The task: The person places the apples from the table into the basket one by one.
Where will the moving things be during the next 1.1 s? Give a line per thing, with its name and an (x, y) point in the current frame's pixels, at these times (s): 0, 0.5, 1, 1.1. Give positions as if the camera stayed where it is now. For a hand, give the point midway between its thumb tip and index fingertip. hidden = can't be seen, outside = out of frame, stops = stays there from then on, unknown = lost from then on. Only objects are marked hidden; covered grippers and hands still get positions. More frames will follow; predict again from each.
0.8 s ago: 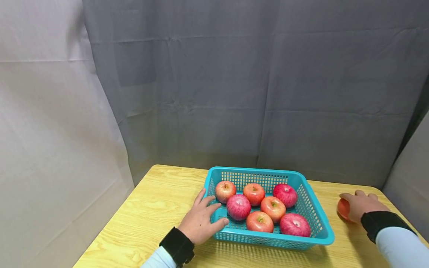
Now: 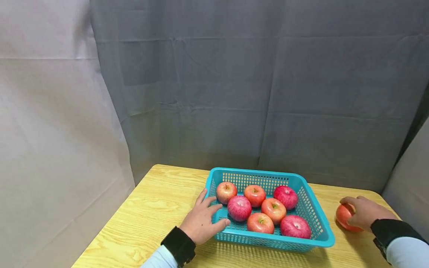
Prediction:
red-orange apple: (348, 217) (335, 197) (299, 184) (291, 186)
right hand: (347, 212) (334, 196) (300, 185) (292, 186)

